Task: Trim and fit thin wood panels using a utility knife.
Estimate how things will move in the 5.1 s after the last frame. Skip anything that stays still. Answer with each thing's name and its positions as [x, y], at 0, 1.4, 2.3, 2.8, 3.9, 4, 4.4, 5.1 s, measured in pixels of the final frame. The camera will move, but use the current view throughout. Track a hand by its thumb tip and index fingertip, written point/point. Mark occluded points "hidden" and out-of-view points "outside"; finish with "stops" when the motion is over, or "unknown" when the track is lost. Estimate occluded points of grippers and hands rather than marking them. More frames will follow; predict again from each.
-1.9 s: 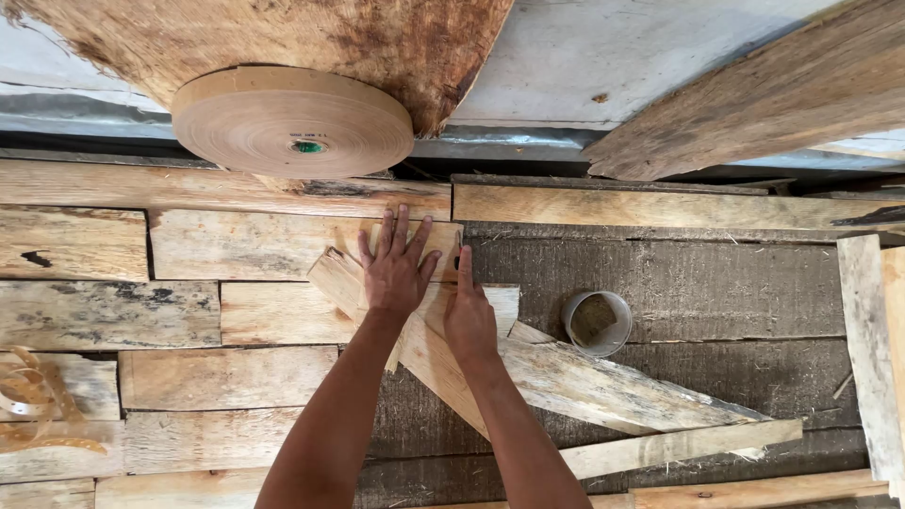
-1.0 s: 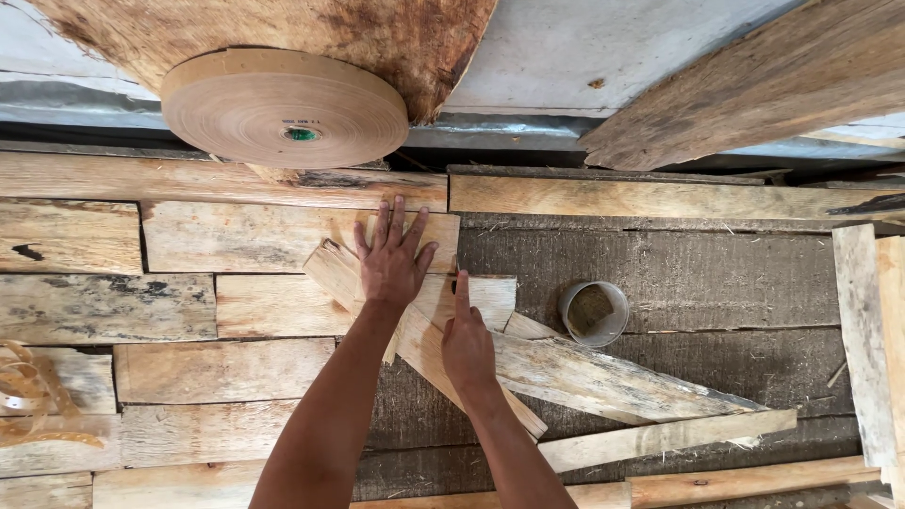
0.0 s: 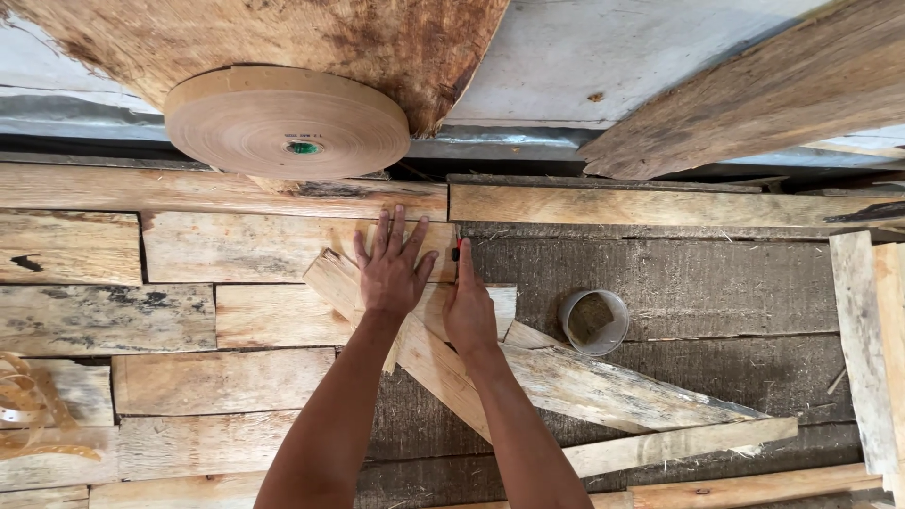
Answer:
red utility knife: [457, 253] [460, 262] [454, 253] [453, 252] [453, 278] [454, 283] [460, 300] [456, 253]
right hand: [451, 285]/[471, 239] [455, 293]/[476, 250] [447, 284]/[471, 239] [447, 284]/[470, 240] [447, 310]/[468, 264] [449, 316]/[468, 270] [454, 333]/[474, 288] [451, 283]/[472, 239]

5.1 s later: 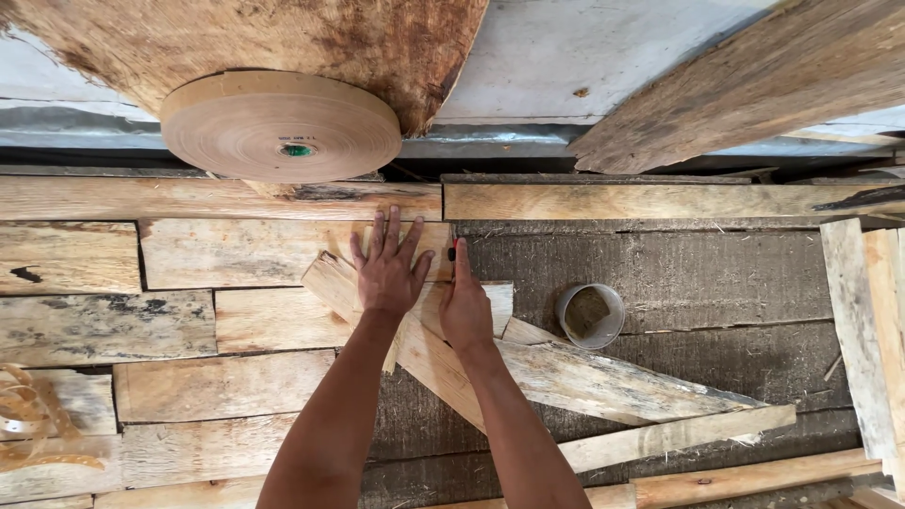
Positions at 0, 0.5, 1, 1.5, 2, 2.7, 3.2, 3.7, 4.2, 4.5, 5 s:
red utility knife: [452, 253] [451, 251] [452, 288] [458, 267] [452, 255] [456, 310] [454, 257] [456, 272] [457, 326] [451, 351] [451, 351]
right hand: [448, 283]/[467, 239] [449, 277]/[465, 235] [449, 320]/[466, 274] [455, 293]/[472, 248] [449, 284]/[465, 239] [453, 342]/[469, 294] [450, 287]/[469, 241] [453, 297]/[468, 255] [459, 346]/[468, 329] [453, 273]/[463, 258] [445, 238]/[454, 240]

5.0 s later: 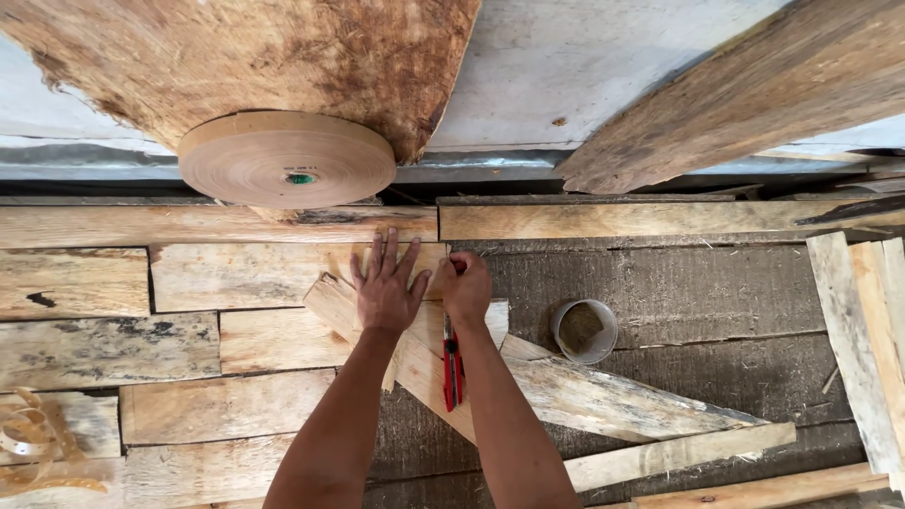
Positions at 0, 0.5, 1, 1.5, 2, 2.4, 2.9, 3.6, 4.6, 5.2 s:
red utility knife: [452, 368] [452, 368] [452, 368] [452, 368] [452, 368] [449, 373] [456, 322] [467, 251] [507, 280] [504, 398]
thin wood sliver: [447, 263] [449, 260] [456, 248] [462, 246] [460, 216] hidden hidden hidden hidden hidden
short yellowish veneer piece: hidden hidden hidden hidden hidden hidden hidden hidden [392, 359] [382, 317]
left hand: [427, 272]/[416, 237] [427, 272]/[416, 238] [427, 272]/[416, 237] [427, 273]/[415, 238] [429, 273]/[416, 239] [427, 274]/[416, 239] [428, 272]/[417, 238] [427, 272]/[416, 237] [412, 267]/[411, 238] [397, 359]/[388, 335]
right hand: [444, 259]/[452, 261] [445, 258]/[454, 246] [452, 246]/[463, 241] [448, 242]/[464, 244] [462, 221]/[459, 227] [437, 328]/[456, 326] [448, 300]/[459, 306] [463, 265]/[475, 228] [499, 289]/[516, 260] [495, 401]/[506, 391]

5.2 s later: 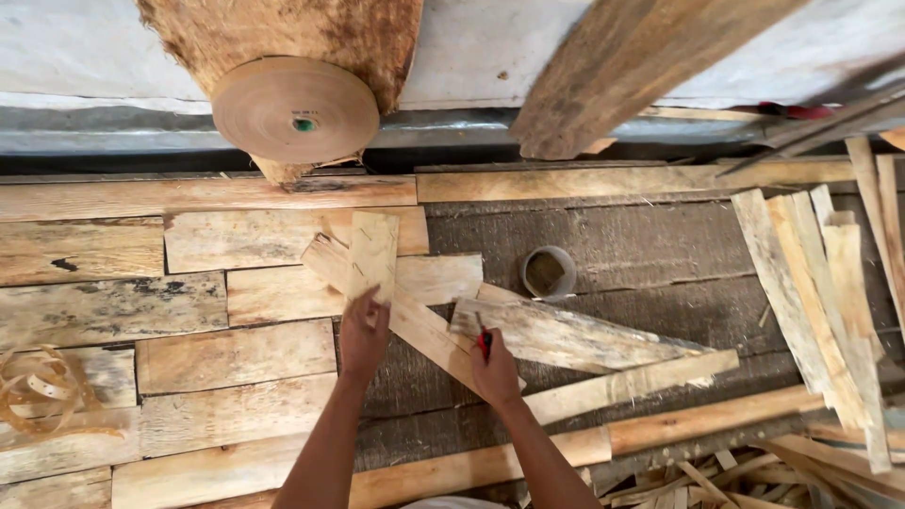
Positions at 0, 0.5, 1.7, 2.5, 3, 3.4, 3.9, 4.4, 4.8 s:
red utility knife: [484, 339] [513, 391] [582, 314] [594, 312] [576, 302] [559, 316] [576, 310] [573, 310] [553, 323]
long plain tan veneer strip: [502, 296] [502, 296] [502, 296] [576, 319] [569, 332] [538, 360] [543, 377] [551, 389] [551, 389]
long pale grey-streaked veneer strip: hidden hidden hidden hidden hidden hidden [581, 323] [590, 327] [575, 347]
dark-stained veneer strip: [573, 339] [573, 339] [573, 339] [573, 339] [573, 339] [590, 338] [696, 369] stops
left hand: [386, 304]/[378, 287] [426, 376]/[413, 330] [509, 345]/[499, 318] [495, 331]/[475, 315] [477, 316]/[480, 323] [456, 341]/[456, 357] [448, 340]/[434, 365] [445, 329]/[440, 324] [430, 335]/[435, 332]
right hand: [476, 344]/[485, 336] [505, 396]/[514, 383] [582, 323]/[579, 299] [585, 317]/[586, 305] [568, 307]/[566, 295] [559, 320]/[555, 301] [569, 315]/[568, 303] [570, 315]/[564, 298] [543, 330]/[541, 319]

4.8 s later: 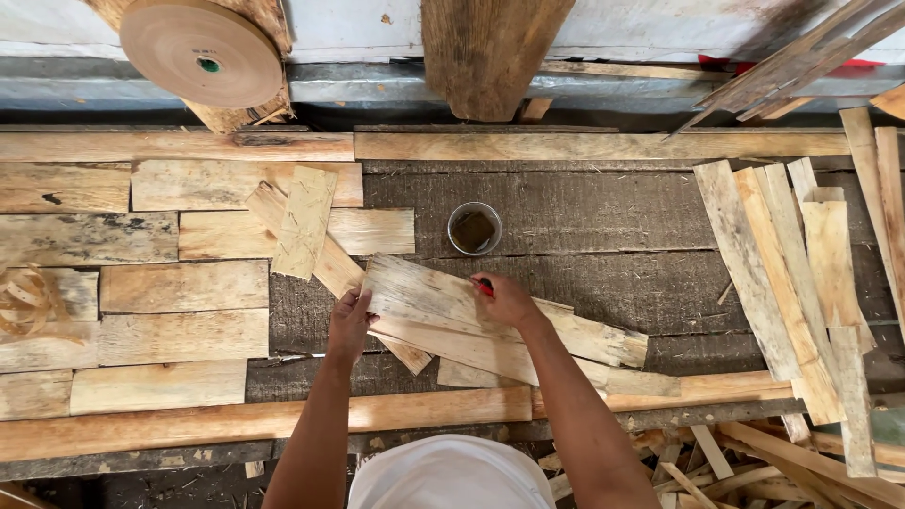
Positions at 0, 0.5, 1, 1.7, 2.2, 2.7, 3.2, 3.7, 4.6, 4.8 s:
red utility knife: [484, 287] [461, 298] [467, 306] [467, 303] [463, 278] [460, 246] [468, 198] [467, 183] [460, 193] [455, 194]
long pale grey-streaked veneer strip: [506, 314] [505, 316] [506, 318] [506, 318] [500, 280] [497, 243] [503, 196] [505, 191] [498, 194] [492, 193]
left hand: [367, 292]/[374, 291] [375, 301]/[361, 281] [375, 305]/[367, 284] [367, 302]/[365, 291] [368, 271]/[375, 271] [358, 253]/[366, 252] [372, 212]/[356, 198] [378, 213]/[366, 201] [419, 225]/[419, 221] [386, 212]/[368, 188]
right hand: [471, 292]/[474, 284] [464, 309]/[460, 285] [454, 337]/[466, 288] [459, 330]/[469, 293] [458, 299]/[464, 250] [458, 266]/[459, 218] [463, 211]/[454, 178] [462, 201]/[456, 169] [455, 207]/[448, 176] [453, 206]/[445, 174]

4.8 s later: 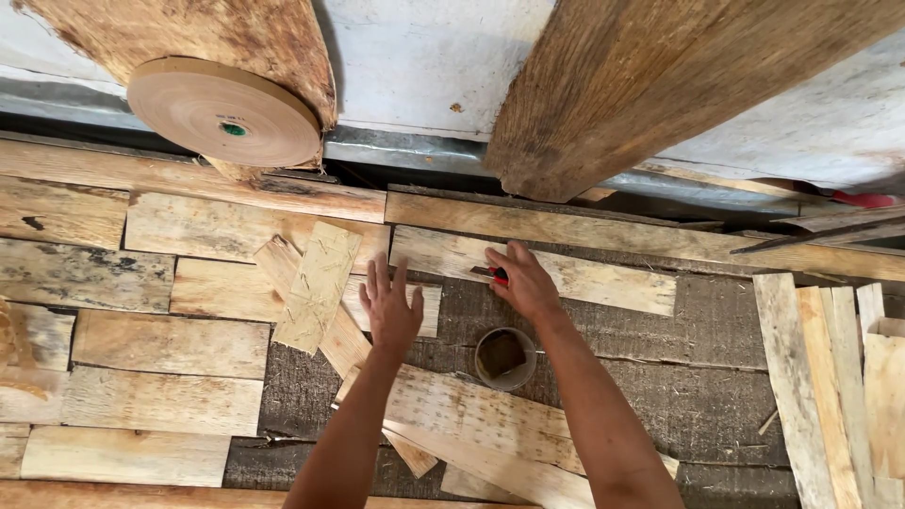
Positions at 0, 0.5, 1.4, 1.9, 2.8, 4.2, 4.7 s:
red utility knife: [496, 274] [494, 273] [493, 272] [535, 277] [548, 282] [569, 305] [551, 354]
left hand: [419, 287]/[403, 259] [412, 289]/[397, 258] [413, 289]/[398, 259] [411, 287]/[402, 259] [403, 289]/[396, 258] [382, 289]/[384, 262] [396, 361]/[394, 343]
right hand: [492, 288]/[489, 251] [490, 284]/[486, 249] [494, 283]/[490, 252] [531, 282]/[535, 262] [540, 294]/[556, 275] [554, 305]/[573, 292] [537, 349]/[541, 362]

